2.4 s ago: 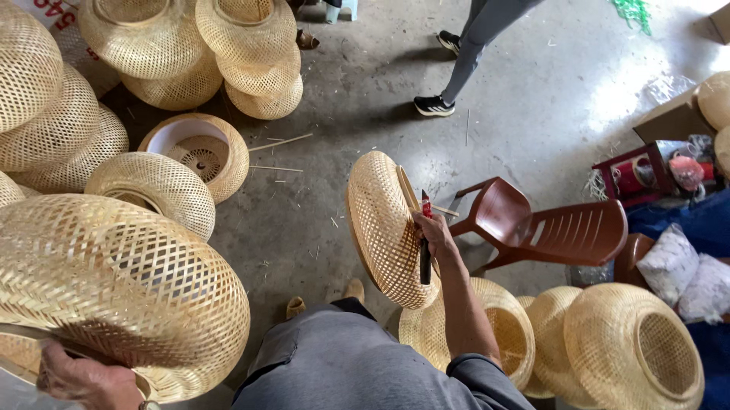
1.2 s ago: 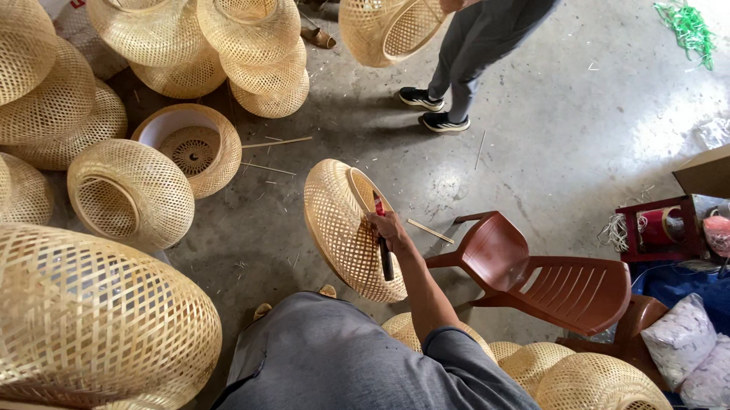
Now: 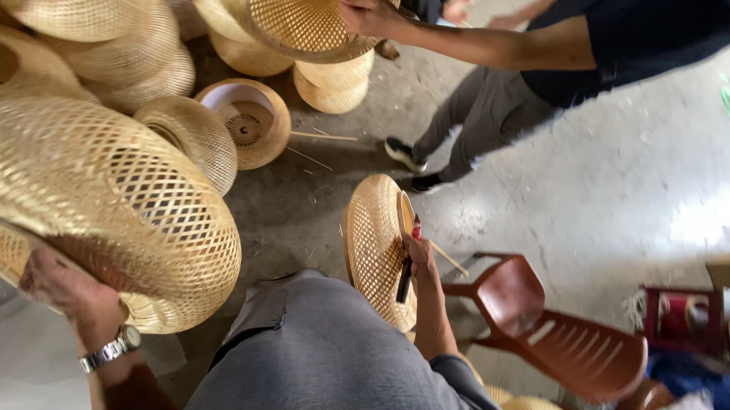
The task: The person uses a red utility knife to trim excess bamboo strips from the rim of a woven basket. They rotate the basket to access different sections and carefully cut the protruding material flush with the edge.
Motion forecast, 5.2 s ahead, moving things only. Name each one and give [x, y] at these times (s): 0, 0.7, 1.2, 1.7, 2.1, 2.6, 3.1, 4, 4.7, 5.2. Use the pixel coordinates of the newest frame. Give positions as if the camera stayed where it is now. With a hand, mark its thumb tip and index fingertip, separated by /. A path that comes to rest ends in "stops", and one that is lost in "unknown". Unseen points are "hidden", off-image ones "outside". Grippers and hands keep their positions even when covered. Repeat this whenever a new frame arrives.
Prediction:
large woven bamboo basket: [114, 211] [122, 225] [139, 227] [173, 227] [184, 232] [189, 221] [186, 201] [119, 220] [95, 250] [115, 259]
smaller flat woven bamboo basket: [381, 253] [383, 245] [373, 244] [376, 246] [375, 248] [372, 248] [373, 239] [372, 244] [374, 243] [365, 251]
red utility knife with dark handle: [411, 256] [409, 254] [405, 250] [407, 254] [406, 254] [403, 254] [404, 246] [404, 251] [406, 248] [393, 255]
left hand: [38, 247]/[59, 240] [43, 245]/[58, 245] [64, 248]/[87, 249] [88, 244]/[109, 246] [96, 244]/[116, 260] [106, 235]/[126, 245] [107, 237]/[125, 248] [59, 258]/[68, 252] [56, 285]/[54, 275] [77, 287]/[71, 285]
right hand: [402, 231]/[403, 239] [399, 227]/[399, 234] [391, 225]/[394, 234] [392, 230]/[394, 238] [392, 230]/[394, 237] [388, 231]/[390, 239] [387, 227]/[385, 234] [390, 224]/[394, 234] [394, 224]/[397, 235] [377, 229]/[379, 235]

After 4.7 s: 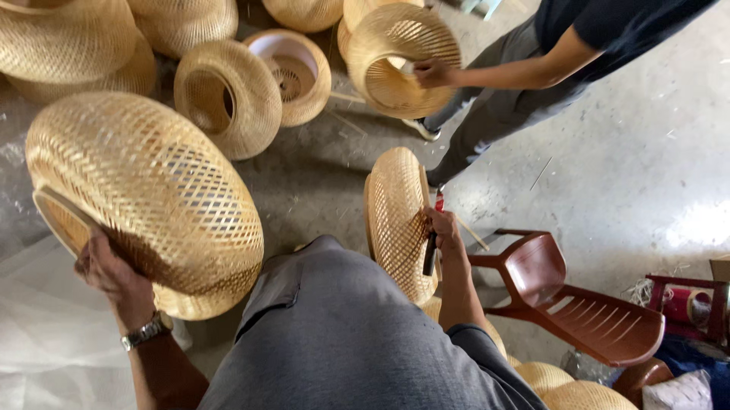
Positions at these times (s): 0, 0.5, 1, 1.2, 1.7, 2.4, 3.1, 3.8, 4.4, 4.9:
large woven bamboo basket: [146, 205] [163, 216] [164, 217] [163, 220] [160, 217] [148, 230] [150, 218] [161, 210] [158, 218] [169, 221]
smaller flat woven bamboo basket: [401, 223] [393, 230] [392, 234] [393, 236] [393, 234] [389, 233] [402, 221] [392, 144] [381, 203] [384, 222]
red utility knife with dark handle: [433, 230] [421, 236] [419, 239] [419, 240] [420, 239] [416, 239] [434, 229] [433, 178] [422, 225] [421, 239]
left hand: [112, 236]/[108, 226] [129, 240]/[124, 237] [128, 241]/[129, 244] [125, 243]/[128, 249] [98, 249]/[126, 247] [118, 258]/[108, 252] [101, 262]/[123, 254] [116, 246]/[134, 237] [130, 251]/[127, 242] [142, 248]/[137, 240]
right hand: [424, 205]/[426, 217] [407, 209]/[408, 215] [407, 212]/[409, 222] [406, 214]/[408, 223] [408, 213]/[411, 221] [405, 208]/[406, 221] [425, 206]/[425, 216] [425, 151]/[425, 164] [409, 196]/[411, 210] [407, 214]/[409, 230]

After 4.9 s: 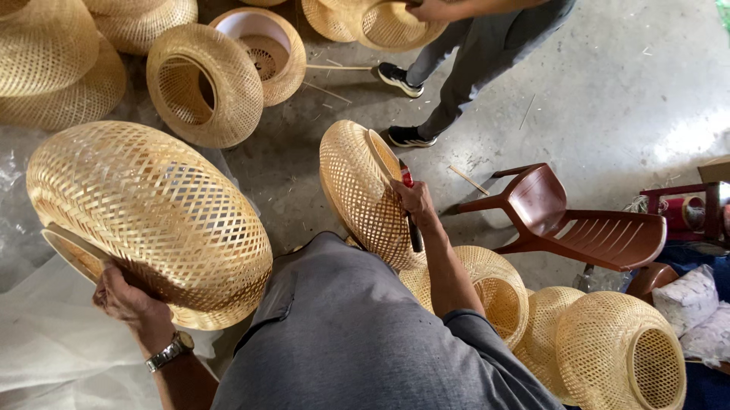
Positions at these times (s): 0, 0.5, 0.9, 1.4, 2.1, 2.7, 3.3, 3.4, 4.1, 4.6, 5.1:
large woven bamboo basket: [148, 223] [156, 226] [159, 227] [160, 229] [160, 229] [186, 235] [196, 199] [197, 196] [197, 195] [196, 182] [203, 146]
smaller flat woven bamboo basket: [371, 194] [372, 194] [372, 196] [375, 196] [391, 183] [391, 156] [354, 120] [351, 112] [390, 57] [439, 28] [477, 2]
red utility knife with dark handle: [409, 205] [410, 206] [412, 208] [413, 209] [424, 198] [404, 180] [373, 153] [369, 146] [428, 112] [461, 91] [487, 77]
left hand: [125, 253]/[119, 246] [131, 258]/[134, 259] [137, 257]/[134, 255] [127, 263]/[123, 259] [139, 267]/[135, 258] [187, 283]/[149, 274] [200, 232]/[174, 225] [202, 233]/[180, 226] [192, 238]/[174, 240] [172, 238]/[175, 234] [180, 201]/[170, 192]
right hand: [393, 182]/[397, 198] [393, 182]/[397, 199] [394, 182]/[395, 197] [395, 183]/[398, 198] [412, 172]/[414, 185] [390, 154]/[392, 162] [362, 130]/[365, 136] [360, 124]/[362, 129] [424, 93]/[426, 101] [462, 73]/[460, 73] [463, 58]/[459, 64]

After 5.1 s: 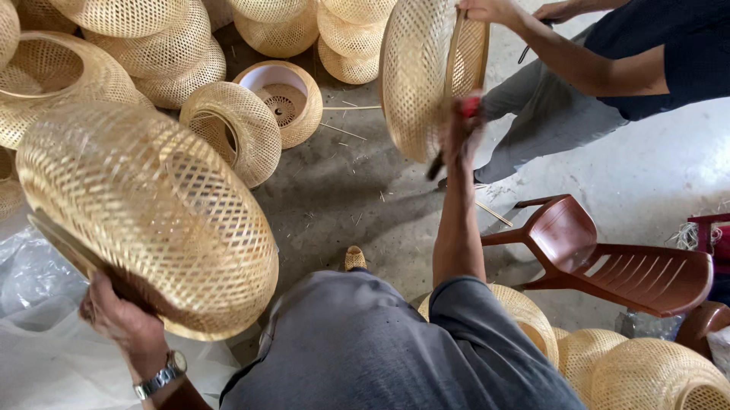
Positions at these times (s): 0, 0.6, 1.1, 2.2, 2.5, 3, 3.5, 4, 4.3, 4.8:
large woven bamboo basket: [148, 220] [202, 209] [252, 217] [197, 287] [166, 292] [233, 261] [197, 248] [140, 255] [158, 259] [162, 271]
smaller flat woven bamboo basket: [433, 71] [450, 97] [450, 97] hidden hidden hidden hidden hidden hidden hidden
red utility knife with dark handle: [456, 134] [333, 181] hidden [316, 296] [314, 303] [400, 241] [356, 278] [334, 290] [330, 288] [346, 299]
left hand: [118, 281]/[108, 272] [150, 214]/[155, 205] [189, 238]/[200, 226] [205, 267]/[235, 265] [200, 286]/[227, 256] [200, 234]/[224, 231] [196, 246]/[204, 243] [100, 300]/[132, 264] [86, 228]/[110, 196] [60, 290]/[104, 264]
right hand: [430, 116]/[428, 120] [307, 162]/[307, 170] [377, 192]/[341, 179] [270, 309]/[243, 258] [278, 309]/[250, 275] [372, 236]/[389, 186] [332, 259]/[354, 219] [306, 282]/[342, 228] [303, 281]/[320, 232] [317, 297]/[337, 242]

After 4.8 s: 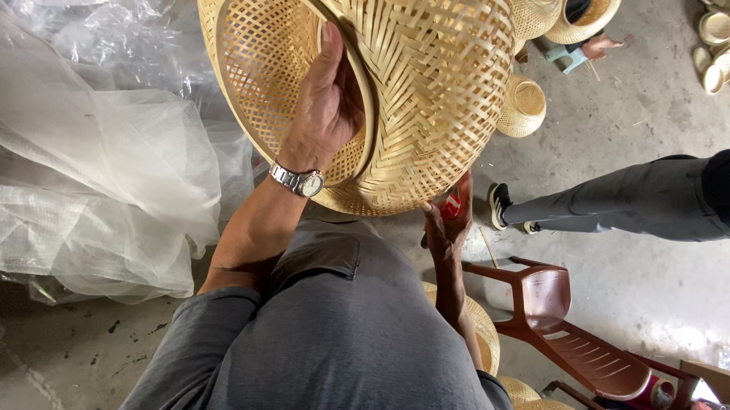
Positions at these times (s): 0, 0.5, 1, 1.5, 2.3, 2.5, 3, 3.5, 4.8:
large woven bamboo basket: [356, 85] [330, 88] [319, 61] [325, 58] [395, 80] [385, 108] [449, 163] [459, 188] [490, 129]
red utility knife with dark handle: [445, 214] [467, 227] [442, 182] [428, 184] [465, 221] [440, 235] [470, 245] [493, 274] [438, 305]
left hand: [328, 31]/[366, 36] [372, 61]/[370, 36] [402, 85]/[397, 73] [406, 85]/[400, 59] [431, 111]/[428, 108] [431, 135]/[426, 124] [449, 187]/[454, 172] [455, 161]/[440, 168] [494, 104]/[481, 110]
right hand: [423, 198]/[466, 165] [450, 199]/[467, 177] [415, 165]/[440, 104] [398, 167]/[434, 102] [460, 193]/[480, 173] [441, 209]/[442, 201] [491, 220]/[468, 221] [501, 247]/[504, 242] [440, 287]/[436, 290]

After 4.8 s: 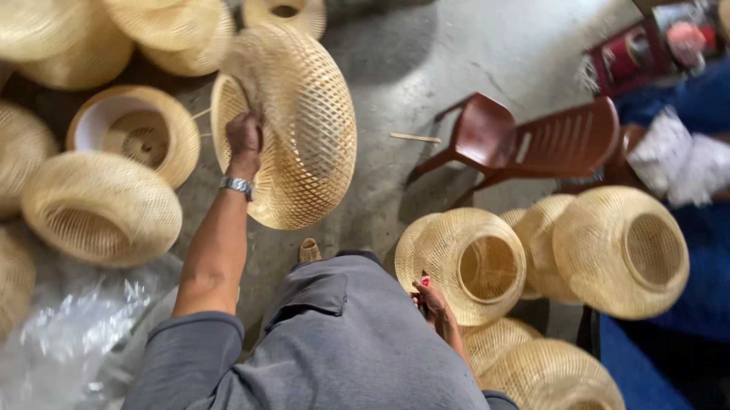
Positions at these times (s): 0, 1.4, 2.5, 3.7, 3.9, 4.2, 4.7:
large woven bamboo basket: [285, 128] [308, 107] [163, 149] [144, 296] [112, 273] [131, 237] [150, 212]
red utility knife with dark handle: [424, 294] [441, 267] [381, 145] [366, 198] [355, 193] [334, 147] [306, 167]
left hand: [256, 106]/[256, 126] [271, 98]/[274, 102] [77, 150]/[108, 122] [117, 324]/[130, 314] [88, 311]/[103, 297] [63, 234]/[69, 221] [16, 227]/[24, 204]
right hand: [412, 277]/[411, 281] [430, 242]/[433, 246] [357, 121]/[356, 121] [338, 176]/[340, 189] [330, 169]/[334, 185] [299, 139]/[300, 130] [274, 186]/[263, 104]

